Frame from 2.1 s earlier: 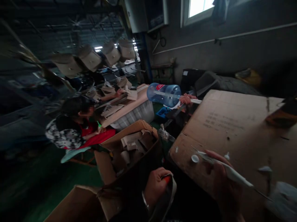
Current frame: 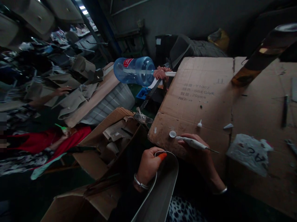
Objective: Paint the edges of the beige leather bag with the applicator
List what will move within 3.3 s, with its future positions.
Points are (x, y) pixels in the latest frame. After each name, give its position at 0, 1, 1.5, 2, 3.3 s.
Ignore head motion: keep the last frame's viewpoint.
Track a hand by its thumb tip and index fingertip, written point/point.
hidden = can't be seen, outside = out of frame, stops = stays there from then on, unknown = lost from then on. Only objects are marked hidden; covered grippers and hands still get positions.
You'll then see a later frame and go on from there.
beige leather bag: (159, 190) (158, 197) (159, 200) (163, 195) (157, 191)
white edge paint applicator: (194, 144) (193, 139) (189, 141) (187, 148) (195, 142)
left hand: (166, 155)/(167, 154) (168, 155)/(169, 153) (170, 158)/(172, 157) (170, 162)/(171, 164) (165, 157)/(165, 156)
right hand: (179, 143)/(181, 139) (182, 140)/(182, 142) (178, 143)/(180, 148) (175, 152)/(177, 156) (182, 144)/(182, 146)

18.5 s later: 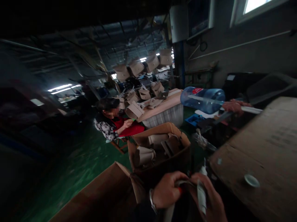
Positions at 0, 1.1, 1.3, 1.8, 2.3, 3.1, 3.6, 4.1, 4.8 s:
beige leather bag: (182, 202) outside outside (235, 218) (231, 213) (230, 218) (232, 221) outside outside
white edge paint applicator: (201, 196) outside outside outside outside outside outside outside (294, 189)
left hand: (189, 194)/(193, 185) (238, 195)/(233, 195) (254, 202)/(245, 200) (250, 193)/(242, 194) (245, 186)/(243, 188) (252, 193)/(247, 195) (257, 201)/(252, 201) (255, 202)/(252, 203) (255, 208)/(252, 209)
right hand: (191, 188)/(193, 182) outside outside (288, 195)/(288, 193) (275, 197)/(275, 191) (289, 192)/(285, 196) (283, 189)/(282, 197) (279, 188)/(277, 195) (269, 183)/(276, 199)

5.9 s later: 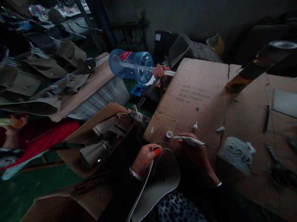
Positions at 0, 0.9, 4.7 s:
right hand: (180, 141)/(180, 138) (177, 142)/(177, 143) unknown

